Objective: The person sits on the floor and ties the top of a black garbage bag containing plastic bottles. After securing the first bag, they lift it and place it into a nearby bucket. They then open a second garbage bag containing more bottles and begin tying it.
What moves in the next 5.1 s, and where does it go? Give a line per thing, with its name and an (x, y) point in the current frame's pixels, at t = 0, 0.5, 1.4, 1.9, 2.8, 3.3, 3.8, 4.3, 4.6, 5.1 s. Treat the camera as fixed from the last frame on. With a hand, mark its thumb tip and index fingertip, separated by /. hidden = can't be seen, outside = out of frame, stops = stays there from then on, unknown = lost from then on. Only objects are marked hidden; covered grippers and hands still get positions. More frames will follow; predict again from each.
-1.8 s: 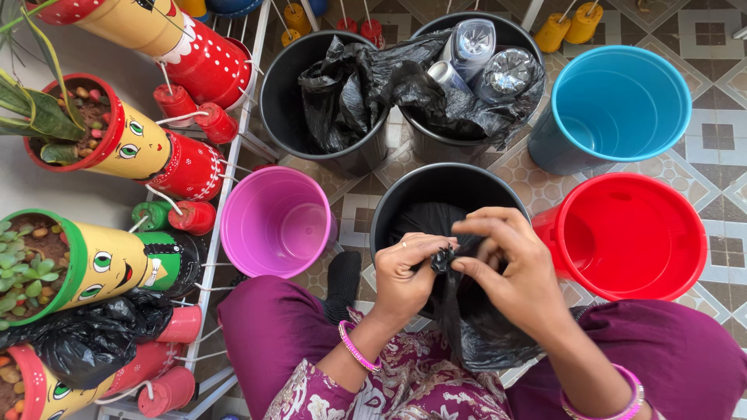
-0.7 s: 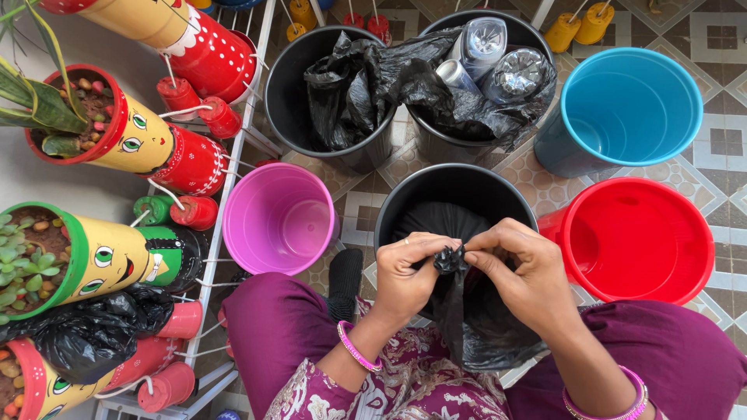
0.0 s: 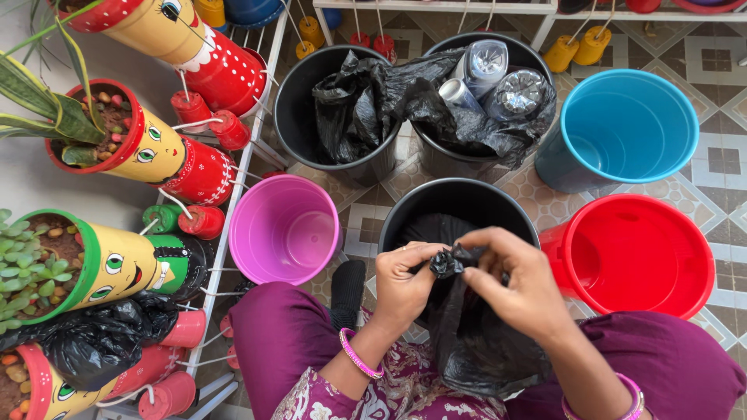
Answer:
black plastic garbage bag: (458, 299) (458, 306) (463, 298) (459, 302) (473, 274) (460, 267) (459, 269) (460, 273) (461, 288) (462, 286)
left hand: (439, 260)/(450, 249) (449, 263)/(462, 259) (445, 259)/(454, 252) (450, 256)/(461, 254) (445, 246)/(450, 240) (451, 263)/(463, 255) (450, 265)/(463, 257) (447, 264)/(462, 254) (446, 262)/(460, 250) (451, 266)/(466, 259)
right hand: (467, 274)/(464, 248) (460, 274)/(457, 267) (485, 256)/(481, 243) (474, 267)/(470, 258) (561, 252)/(572, 208) (486, 263)/(484, 251) (476, 266)/(476, 259) (480, 272)/(480, 253) (481, 268)/(481, 257) (473, 269)/(478, 262)

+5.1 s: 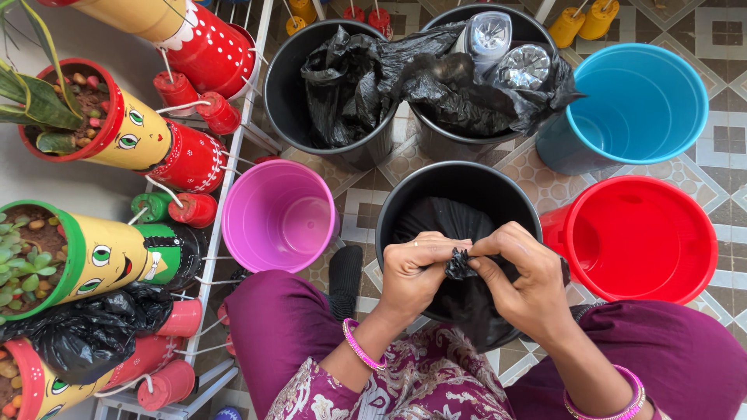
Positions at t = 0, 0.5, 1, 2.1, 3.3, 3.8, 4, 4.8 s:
black plastic garbage bag: (462, 278) (461, 278) (456, 280) (455, 281) (449, 275) (440, 256) (453, 251) (442, 270)
left hand: (451, 257)/(466, 250) (444, 251)/(458, 241) (453, 255)/(466, 247) (453, 253)/(467, 243) (462, 251)/(470, 246) (437, 219)/(448, 213) (419, 209)/(426, 202) (450, 234)/(457, 226)
right hand: (473, 259)/(478, 252) (479, 256)/(481, 241) (465, 264)/(468, 257) (466, 257)/(470, 244) (472, 254)/(478, 245) (468, 330)/(435, 297) (517, 327)/(509, 305) (464, 262)/(478, 245)

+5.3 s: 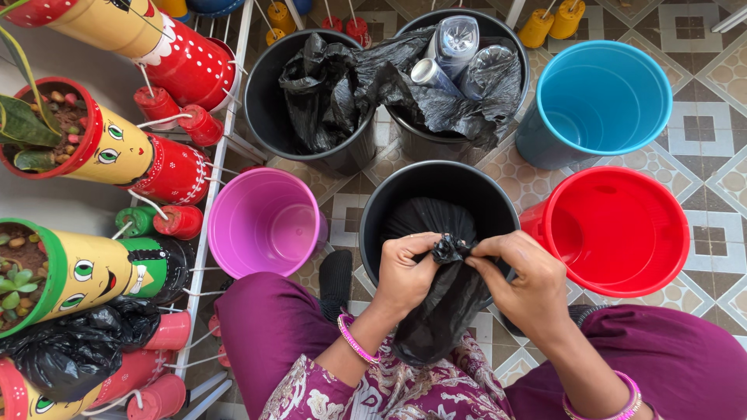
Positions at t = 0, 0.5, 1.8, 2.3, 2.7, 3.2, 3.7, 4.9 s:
black plastic garbage bag: (446, 282) (443, 284) (445, 291) (458, 294) (458, 290) (452, 291) (457, 286) (451, 287)
left hand: (445, 250)/(454, 243) (445, 252)/(458, 243) (446, 250)/(457, 240) (457, 261)/(465, 249) (445, 246)/(452, 240) (451, 252)/(456, 245) (446, 250)/(454, 243) (445, 250)/(453, 245)
right hand: (474, 260)/(479, 249) (471, 253)/(470, 243) (464, 262)/(471, 248) (465, 270)/(470, 261) (463, 267)/(470, 239) (462, 263)/(466, 254) (465, 261)/(469, 246) (468, 262)/(473, 255)

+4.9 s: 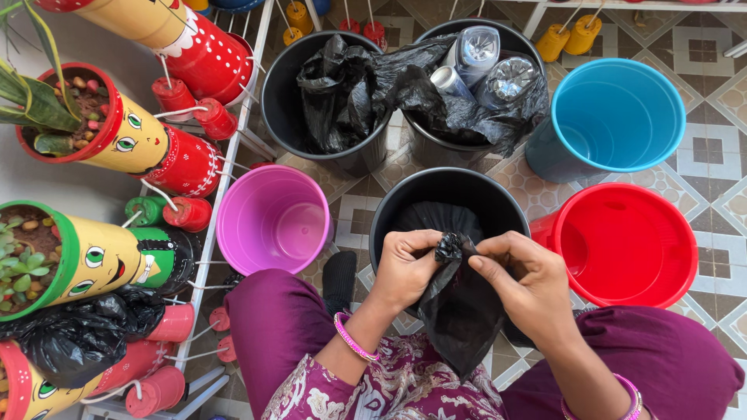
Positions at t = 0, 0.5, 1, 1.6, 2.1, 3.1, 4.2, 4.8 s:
black plastic garbage bag: (455, 287) (460, 294) (449, 288) (444, 282) (447, 283) (450, 267) (450, 276) (451, 266)
left hand: (450, 249)/(459, 244) (463, 266)/(471, 258) (454, 253)/(463, 247) (449, 249)/(459, 244) (454, 253)/(462, 245) (444, 241)/(453, 236) (458, 257)/(465, 250) (448, 240)/(461, 236)
right hand: (473, 262)/(479, 255) (467, 266)/(468, 259) (472, 274)/(489, 239) (467, 263)/(481, 256) (472, 263)/(472, 251) (514, 258)/(495, 246) (465, 256)/(468, 253) (509, 288)/(491, 292)

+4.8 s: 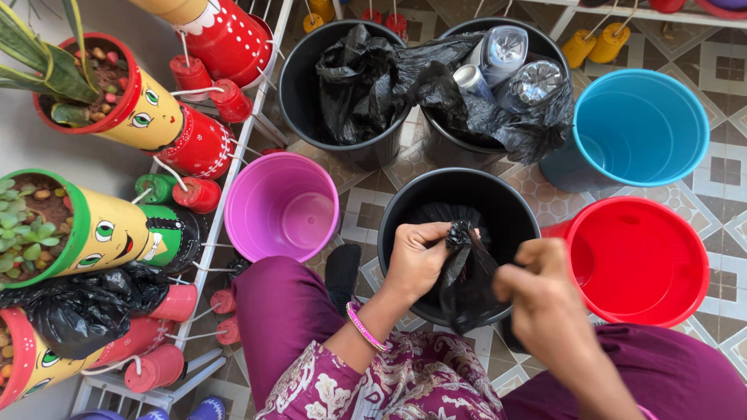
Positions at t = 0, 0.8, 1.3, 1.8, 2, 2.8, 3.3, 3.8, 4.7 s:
left hand: (460, 237)/(473, 234) (469, 248)/(478, 240) (473, 251)/(482, 246) (465, 243)/(476, 235) (468, 247)/(478, 238) (467, 249)/(482, 246) (453, 230)/(462, 224) (459, 244)/(476, 237) (471, 254)/(482, 248)
right hand: (521, 288)/(502, 291) (493, 253)/(498, 246) (489, 252)/(494, 248) (489, 257)/(504, 232) (491, 255)/(498, 245) (516, 272)/(488, 269) (542, 275)/(519, 267) (463, 277)/(496, 244) (486, 260)/(489, 252)

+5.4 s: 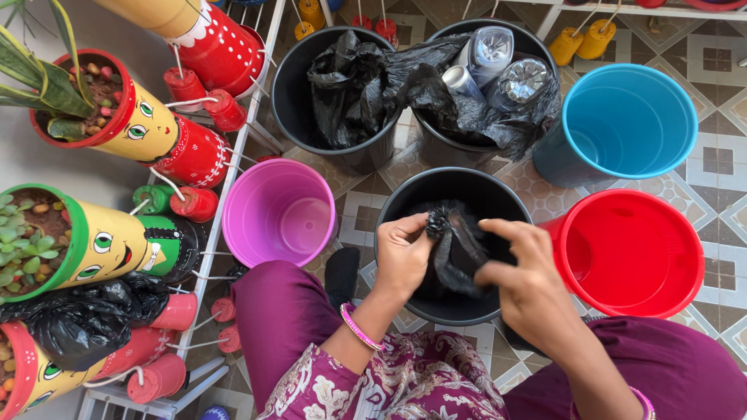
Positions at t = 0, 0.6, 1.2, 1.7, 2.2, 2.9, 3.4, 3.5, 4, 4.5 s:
left hand: (440, 224)/(449, 218) (459, 251)/(466, 243) (456, 248)/(465, 242) (463, 256)/(471, 249) (460, 250)/(469, 246) (466, 263)/(472, 255) (454, 245)/(464, 240) (454, 246)/(464, 241) (468, 260)/(474, 256) (455, 245)/(466, 241)
right hand: (504, 282)/(480, 279) (479, 254)/(484, 244) (485, 248)/(485, 235) (480, 259)/(482, 248) (490, 244)/(482, 236) (474, 260)/(478, 254) (475, 258)/(480, 248) (479, 254)/(481, 250) (476, 259)/(480, 252) (485, 275)/(460, 271)

